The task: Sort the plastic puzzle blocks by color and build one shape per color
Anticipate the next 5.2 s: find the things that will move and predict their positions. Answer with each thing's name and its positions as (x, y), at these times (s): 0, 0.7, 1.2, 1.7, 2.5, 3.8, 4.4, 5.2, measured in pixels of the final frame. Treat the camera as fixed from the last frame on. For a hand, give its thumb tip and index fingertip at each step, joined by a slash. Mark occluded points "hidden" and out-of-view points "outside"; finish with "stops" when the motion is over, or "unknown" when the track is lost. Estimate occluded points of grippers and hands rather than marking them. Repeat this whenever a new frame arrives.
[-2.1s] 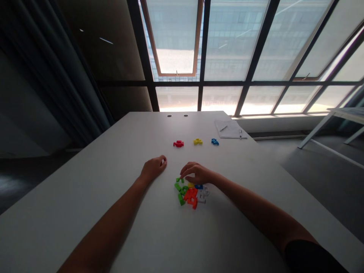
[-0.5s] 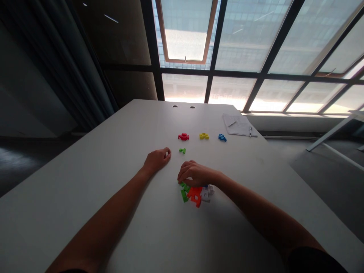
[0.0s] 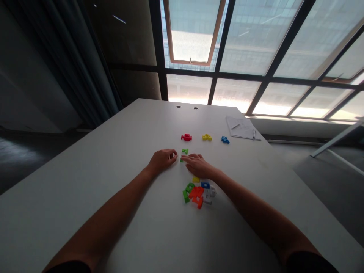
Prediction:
green bar block: (183, 159) (179, 146) (183, 149) (183, 148) stops
long green block: (186, 196) (186, 196) (186, 196) (186, 196) (186, 196) (178, 162) (183, 152) (186, 151)
left hand: (177, 157)/(176, 156) (177, 146)/(179, 145) (183, 153)/(186, 149) (185, 151)/(185, 149) (182, 151)/(185, 145) (181, 165)/(181, 164) (181, 154)/(182, 150) (183, 151)/(184, 150)
right hand: (187, 165)/(178, 159) (194, 161)/(188, 158) (194, 161)/(187, 157) (194, 160)/(187, 156) (194, 160)/(188, 157) (194, 161)/(188, 158) (194, 161)/(188, 156) (193, 160)/(188, 151)

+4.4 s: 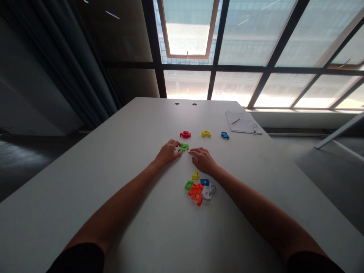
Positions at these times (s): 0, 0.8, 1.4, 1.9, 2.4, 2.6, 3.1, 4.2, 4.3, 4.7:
yellow T-shaped block: (196, 176) (196, 176) (196, 176) (196, 176) (196, 176) (196, 176) (196, 176) (196, 176) (196, 176) (210, 150)
left hand: (180, 151)/(181, 147) (182, 149)/(183, 148) (182, 149)/(183, 148) (182, 149)/(183, 146) (184, 150)/(185, 140) (184, 149)/(186, 141) (184, 149)/(185, 141) (182, 157)/(183, 156) (182, 162)/(182, 163) (181, 164)/(181, 164)
right hand: (194, 158)/(188, 154) (193, 158)/(187, 149) (193, 157)/(187, 149) (192, 157)/(186, 149) (193, 158)/(187, 149) (193, 157)/(187, 150) (193, 157)/(188, 149) (200, 164)/(192, 166) (202, 171)/(193, 173) (217, 156)/(210, 151)

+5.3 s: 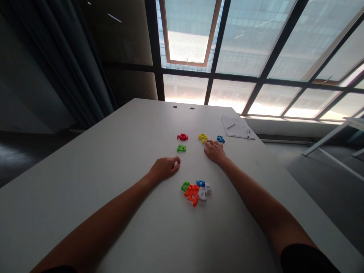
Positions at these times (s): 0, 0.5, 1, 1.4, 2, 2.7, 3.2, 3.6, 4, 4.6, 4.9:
blue square block: (201, 184) (201, 184) (201, 184) (201, 180) (218, 153) (221, 142) stops
white curved block: (208, 189) (208, 189) (208, 189) (208, 189) (208, 189) (208, 189) (208, 189) (208, 188) (215, 171) (225, 150) (224, 150)
right hand: (205, 148)/(204, 141) (204, 146)/(205, 140) (207, 159)/(204, 156) (204, 180)/(199, 181) (220, 153)/(217, 152) (222, 149)/(221, 145) (218, 153)/(214, 150) (208, 192)/(204, 186) (216, 176)/(213, 170) (227, 150)/(222, 146) (225, 151)/(221, 147)

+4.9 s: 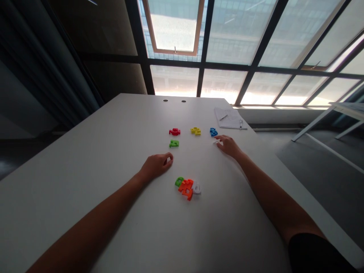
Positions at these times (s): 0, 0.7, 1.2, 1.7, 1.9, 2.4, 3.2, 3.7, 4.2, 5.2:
white square block: (197, 189) (197, 190) (214, 159) (223, 147) (222, 148) (222, 144) stops
small white block: (196, 183) (196, 183) (196, 183) (196, 183) (196, 183) (196, 183) (194, 175) (205, 151) (212, 145) (215, 144)
right hand: (218, 143)/(214, 139) (204, 187)/(198, 189) (217, 159)/(215, 159) (224, 145)/(223, 145) (222, 151)/(223, 145) (222, 148)/(219, 138) (197, 180)/(195, 175) (208, 149)/(207, 151) (216, 146)/(214, 145) (215, 145)/(216, 139)

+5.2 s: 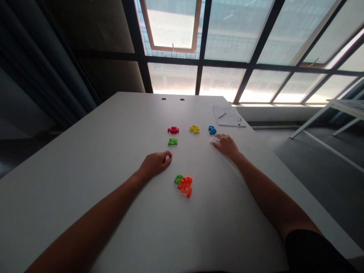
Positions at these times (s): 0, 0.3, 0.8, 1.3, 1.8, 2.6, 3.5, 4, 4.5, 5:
green square block with hole: (178, 179) (178, 179) (178, 179) (178, 179) (178, 179) (178, 179) (187, 158) stops
small orange block: (189, 180) (189, 180) (189, 180) (195, 167) (200, 146) (197, 142) stops
orange bar block: (180, 184) (180, 184) (180, 184) (180, 184) (180, 184) (180, 184) (180, 184) (181, 182) (198, 150) (198, 147)
orange T-shaped block: hidden hidden (185, 183) (185, 183) (185, 183) (185, 183) (193, 165) stops
right hand: (214, 143)/(215, 137) (215, 142)/(214, 138) (194, 168)/(192, 170) (197, 165)/(196, 168) (203, 147)/(198, 146) (192, 164)/(188, 167) (195, 163)/(192, 162) (184, 181)/(177, 184) (198, 152)/(197, 150) (200, 150)/(198, 149)

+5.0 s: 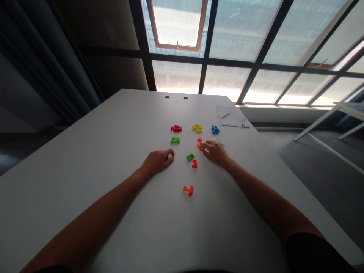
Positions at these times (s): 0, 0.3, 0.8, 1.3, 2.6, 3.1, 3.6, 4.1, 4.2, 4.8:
orange T-shaped block: (195, 164) (195, 164) (195, 164) (195, 164) (202, 156) (204, 152) (203, 146) (202, 144) stops
right hand: (203, 149)/(200, 148) (203, 150)/(198, 146) (203, 148)/(200, 140) (202, 148)/(201, 137) (204, 160)/(199, 154) (206, 154)/(203, 149) (207, 147)/(205, 146) (207, 147)/(204, 145) (206, 147)/(203, 145) (204, 148)/(201, 146)

